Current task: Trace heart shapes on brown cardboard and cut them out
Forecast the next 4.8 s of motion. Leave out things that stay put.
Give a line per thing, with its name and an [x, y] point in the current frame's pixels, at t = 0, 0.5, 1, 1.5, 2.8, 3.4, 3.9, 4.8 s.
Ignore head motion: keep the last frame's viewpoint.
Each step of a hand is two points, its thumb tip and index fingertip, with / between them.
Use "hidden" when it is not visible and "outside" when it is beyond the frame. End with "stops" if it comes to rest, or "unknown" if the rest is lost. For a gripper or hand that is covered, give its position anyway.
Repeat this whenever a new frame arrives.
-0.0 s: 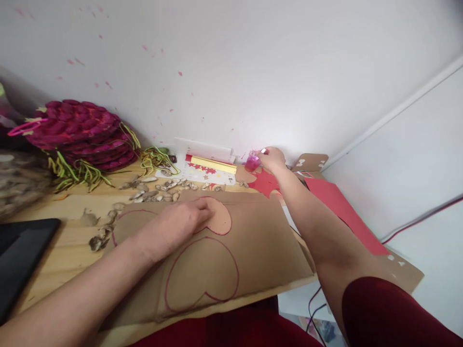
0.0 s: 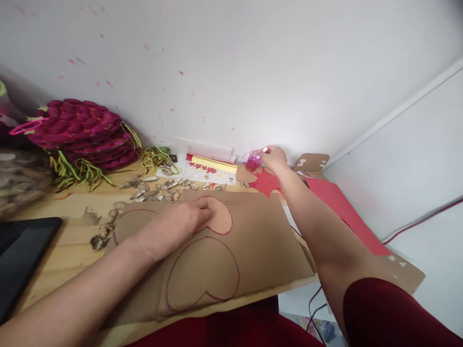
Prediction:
pink and white marker: [260, 153] [269, 149] [237, 203] [220, 225] [235, 231] [246, 220] [244, 204] [224, 185]
right hand: [258, 150]/[260, 156] [268, 142]/[269, 147] [237, 195]/[239, 198] [218, 221]/[219, 230] [233, 228]/[233, 232] [244, 217]/[246, 220] [242, 199]/[244, 202] [216, 177]/[226, 182]

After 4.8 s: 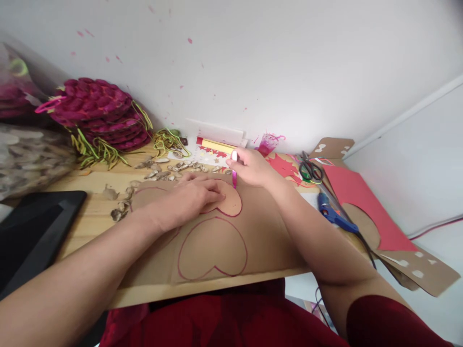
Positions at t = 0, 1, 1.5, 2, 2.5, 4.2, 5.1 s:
pink and white marker: [234, 168] [220, 163] [214, 160] [225, 159] [239, 168] [261, 199] [280, 131]
left hand: [216, 198]/[223, 204] [221, 198]/[222, 205] [219, 199]/[222, 204] [218, 199]/[224, 203] [219, 199]/[222, 203] [217, 203]/[219, 207] [229, 221]/[220, 207]
right hand: [227, 160]/[237, 165] [210, 155]/[215, 161] [204, 151]/[209, 156] [218, 150]/[227, 157] [235, 158]/[242, 165] [262, 191]/[263, 199] [282, 121]/[283, 127]

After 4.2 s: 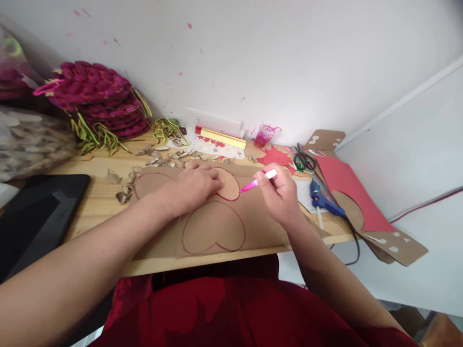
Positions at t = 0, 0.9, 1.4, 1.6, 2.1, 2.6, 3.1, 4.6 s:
pink and white marker: [258, 181] [277, 122] [272, 126] [272, 126] [214, 142] [192, 157] [193, 158] [226, 150]
left hand: [217, 188]/[218, 193] [228, 205]/[219, 193] [230, 208]/[219, 191] [235, 209]/[218, 193] [243, 217]/[217, 198] stops
right hand: [259, 174]/[261, 182] [279, 112]/[279, 118] [271, 120]/[273, 126] [274, 118]/[275, 124] [208, 133]/[216, 140] [182, 149]/[193, 155] [183, 152]/[191, 159] [222, 141]/[227, 148]

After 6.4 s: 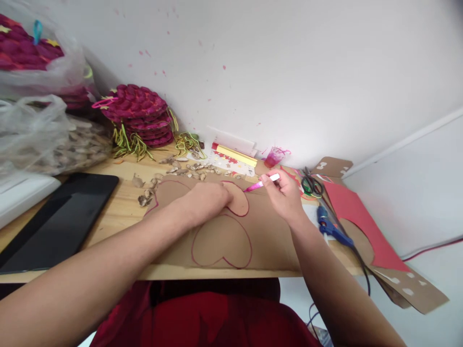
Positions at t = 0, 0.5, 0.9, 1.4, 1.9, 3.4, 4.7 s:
pink and white marker: [262, 182] [243, 203] [219, 189] [215, 186] [212, 193] [261, 184] [261, 200]
tan heart-shaped template: [234, 198] [225, 197] [218, 196] [216, 198] [214, 201] hidden [235, 200]
right hand: [262, 177]/[263, 182] [244, 201]/[241, 201] [215, 188]/[215, 188] [210, 185]/[211, 187] [206, 193]/[207, 196] [266, 174]/[264, 180] [271, 189]/[263, 194]

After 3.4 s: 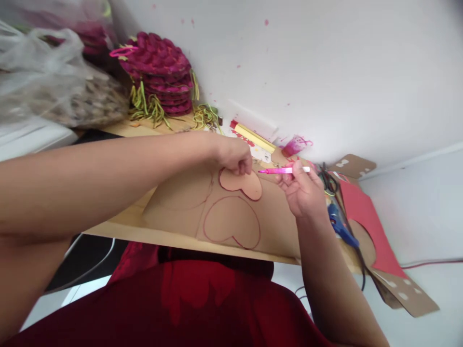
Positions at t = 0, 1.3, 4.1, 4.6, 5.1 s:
pink and white marker: [284, 171] [281, 187] [280, 186] [257, 186] [236, 181]
tan heart-shaped template: hidden [249, 184] [245, 183] [235, 181] [234, 181]
right hand: [294, 160]/[287, 167] [295, 177]/[282, 182] [293, 178]/[284, 185] [258, 182]/[254, 185] [229, 180]/[228, 182]

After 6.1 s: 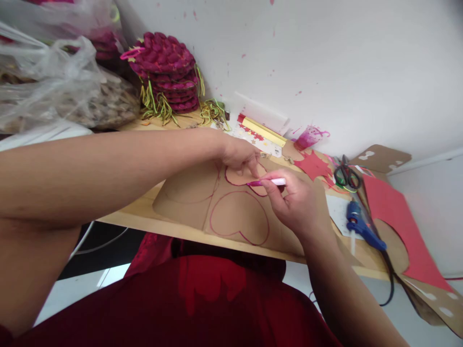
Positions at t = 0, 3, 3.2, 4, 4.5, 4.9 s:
pink and white marker: [266, 182] [239, 180] [248, 185] [298, 177] [310, 185] [321, 181]
right hand: [264, 181]/[263, 183] [232, 179]/[234, 181] [243, 185]/[243, 185] [309, 167]/[300, 174] [330, 175]/[314, 181] [343, 174]/[325, 184]

